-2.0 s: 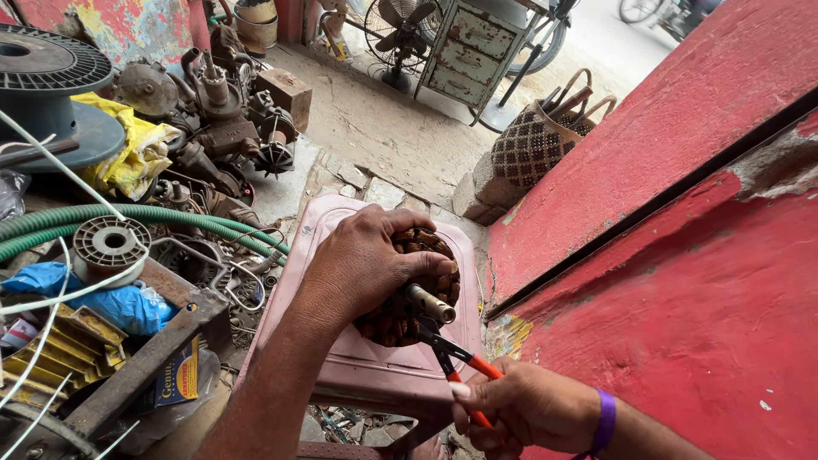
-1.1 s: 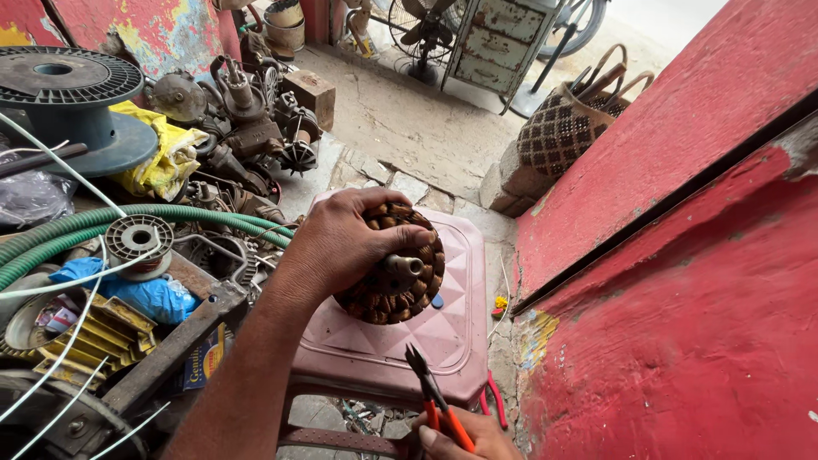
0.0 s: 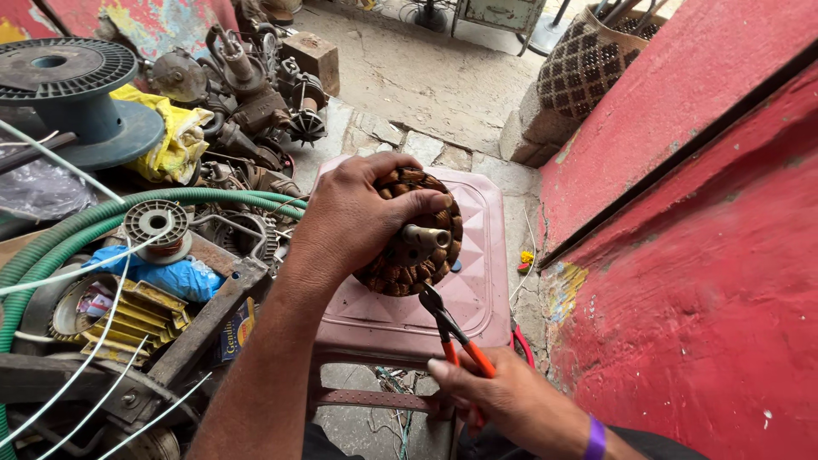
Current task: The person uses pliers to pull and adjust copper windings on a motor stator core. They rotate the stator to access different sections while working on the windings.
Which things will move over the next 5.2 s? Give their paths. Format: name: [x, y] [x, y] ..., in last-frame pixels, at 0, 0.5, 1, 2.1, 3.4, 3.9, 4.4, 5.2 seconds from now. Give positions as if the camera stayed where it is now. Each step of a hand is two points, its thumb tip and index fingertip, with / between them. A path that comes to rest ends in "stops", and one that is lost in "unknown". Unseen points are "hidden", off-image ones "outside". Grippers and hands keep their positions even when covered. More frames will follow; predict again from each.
copper-wound motor stator: [406, 233] [405, 236] [403, 230] [405, 234] [389, 228] [404, 215] [409, 250] [421, 247]
orange-handled cutting pliers: [452, 336] [446, 337] [447, 328] [464, 335] [474, 338] [470, 333] [451, 355] [484, 340]
left hand: [443, 204]/[417, 173] [441, 209]/[418, 175] [434, 198]/[416, 170] [437, 205]/[416, 176] [424, 201]/[381, 164] [415, 178]/[392, 149] [443, 224]/[431, 179] [448, 221]/[433, 176]
right hand: [439, 368]/[453, 397] [432, 361]/[448, 390] [428, 362]/[450, 384] [472, 375]/[481, 389] [467, 392]/[453, 379] [465, 389]/[449, 375] [452, 405]/[431, 403] [475, 357]/[469, 380]

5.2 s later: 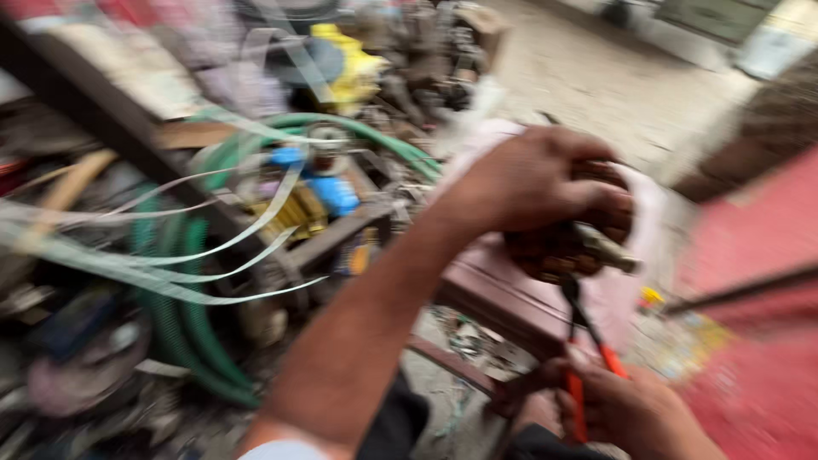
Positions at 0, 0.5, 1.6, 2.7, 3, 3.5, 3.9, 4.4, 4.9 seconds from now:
copper-wound motor stator: [569, 220] [581, 225] [568, 224] [583, 232] [597, 228] [592, 229] [597, 222] [584, 227] [569, 224]
orange-handled cutting pliers: [588, 342] [591, 327] [583, 340] [619, 319] [626, 315] [639, 312] [619, 310] [597, 339] [569, 322]
left hand: [611, 199]/[604, 156] [627, 212]/[623, 163] [619, 208]/[608, 156] [637, 213]/[629, 175] [654, 219]/[634, 177] [637, 209]/[627, 179] [645, 210]/[624, 179] [642, 220]/[634, 182] [621, 219]/[617, 166]
right hand: [573, 354]/[558, 375] [554, 348]/[554, 368] [579, 364]/[550, 381] unknown

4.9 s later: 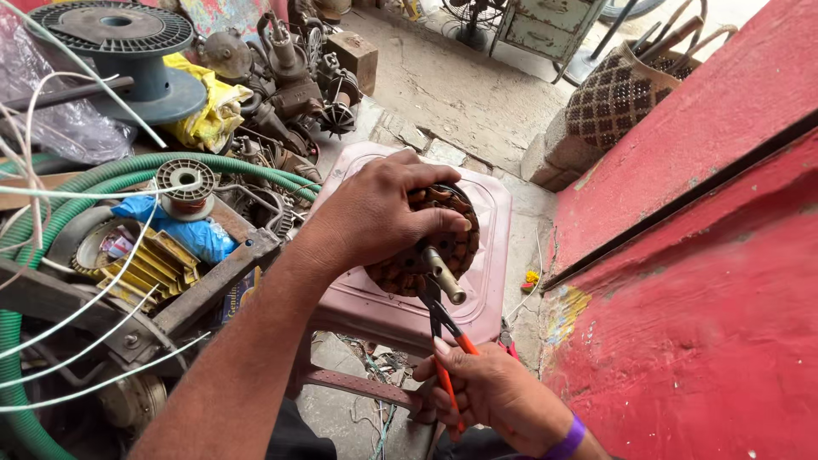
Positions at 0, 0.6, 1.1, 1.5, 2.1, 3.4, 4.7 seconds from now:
copper-wound motor stator: [423, 240] [426, 240] [425, 240] [421, 238] [420, 241] [404, 202] [417, 190]
orange-handled cutting pliers: [446, 332] [443, 341] [450, 339] [445, 338] [449, 327] [452, 330] [466, 283]
left hand: [464, 230]/[456, 179] [458, 230]/[454, 180] [456, 227]/[450, 180] [455, 224]/[447, 178] [462, 222]/[447, 178] [424, 164]/[414, 144] [409, 138]/[396, 146]
right hand: [442, 343]/[421, 374] [421, 356]/[431, 374] [438, 343]/[434, 378] [432, 345]/[433, 384] [437, 353]/[451, 373] [446, 393]/[430, 352] [473, 295]/[453, 319]

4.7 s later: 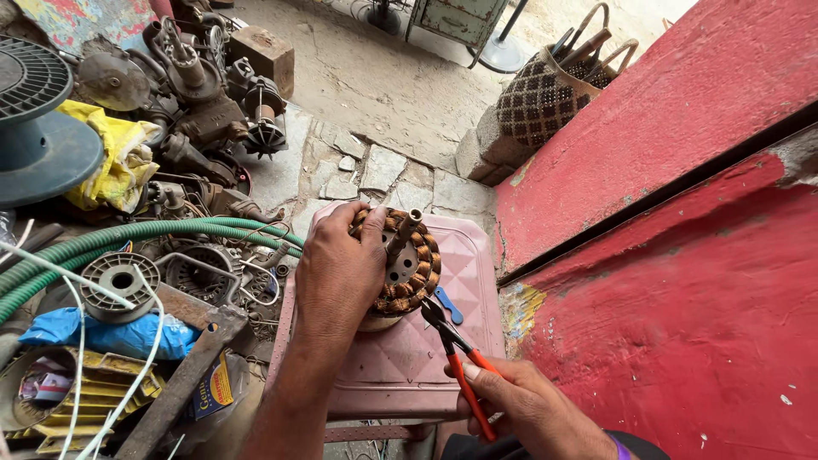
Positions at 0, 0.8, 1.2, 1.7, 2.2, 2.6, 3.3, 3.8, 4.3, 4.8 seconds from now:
copper-wound motor stator: [394, 261] [401, 280] [405, 281] [405, 282] [401, 285] [403, 289] [416, 297] [425, 297] [413, 287] [406, 292]
orange-handled cutting pliers: [458, 350] [450, 381] [469, 382] [469, 386] [473, 385] [471, 385] [473, 397] [461, 400] [485, 404] [468, 384]
left hand: [380, 210]/[362, 210] [393, 230]/[384, 220] [397, 232]/[388, 220] [397, 233]/[385, 220] [394, 234]/[386, 222] [405, 241]/[393, 224] [431, 256]/[415, 230] [431, 254]/[419, 234] [413, 240]/[401, 223] [416, 249]/[402, 226]
right hand: [469, 366]/[450, 388] [431, 420]/[447, 432] [471, 413]/[466, 431] [470, 412]/[468, 438] [476, 411]/[475, 444] [467, 408]/[479, 444] [454, 430]/[477, 459] [440, 432]/[444, 444] [486, 435]/[478, 457] [471, 402]/[467, 438]

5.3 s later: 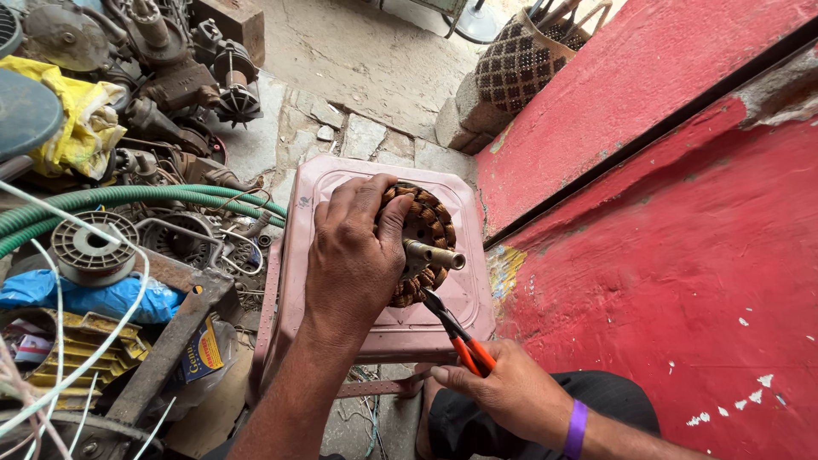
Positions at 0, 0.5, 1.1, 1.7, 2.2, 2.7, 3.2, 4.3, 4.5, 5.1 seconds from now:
copper-wound motor stator: [404, 245] [405, 250] [412, 257] [412, 256] [412, 258] [414, 259] [414, 259] [412, 256] [407, 258] [404, 255]
orange-handled cutting pliers: [459, 336] [485, 356] [484, 331] [485, 329] [483, 330] [485, 329] [487, 327] [488, 325] [488, 319] [473, 314]
left hand: [408, 201]/[392, 184] [422, 211]/[414, 190] [435, 216]/[431, 194] [436, 219]/[434, 193] [435, 219]/[433, 196] [435, 219]/[432, 196] [437, 217]/[434, 195] [430, 215]/[426, 196] stops
right hand: [440, 375]/[468, 389] [485, 386]/[498, 414] [481, 352]/[506, 384] [482, 352]/[503, 381] [476, 356]/[513, 383] [479, 349]/[509, 381] [484, 348]/[505, 375] [487, 350]/[513, 376] [485, 329]/[504, 371] [473, 323]/[485, 368]

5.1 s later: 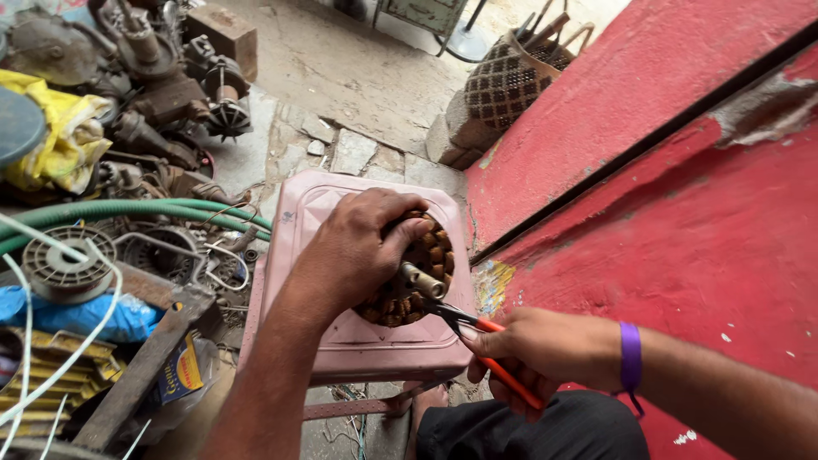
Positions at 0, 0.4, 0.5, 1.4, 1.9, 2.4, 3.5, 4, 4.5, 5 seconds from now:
copper-wound motor stator: [400, 268] [398, 271] [398, 272] [397, 270] [396, 264] [380, 254] [370, 221] [378, 229] [381, 231] [384, 230]
orange-handled cutting pliers: [470, 327] [462, 335] [460, 336] [467, 330] [476, 336] [530, 279] [435, 407] [413, 353] [416, 323] [422, 328]
left hand: [423, 226]/[420, 207] [421, 226]/[418, 208] [420, 227]/[418, 208] [418, 226]/[415, 206] [415, 218]/[409, 199] [394, 206]/[378, 202] [381, 239]/[385, 196] [370, 242]/[383, 202] [387, 297]/[374, 200] [394, 301]/[387, 201]
right hand: [470, 336]/[483, 381] [450, 367]/[502, 390] [451, 369]/[500, 389] [461, 351]/[479, 383] [485, 364]/[487, 336] [508, 298]/[508, 273] [430, 402]/[417, 369] [422, 400]/[394, 383] [434, 368]/[406, 353] [414, 356]/[424, 385]

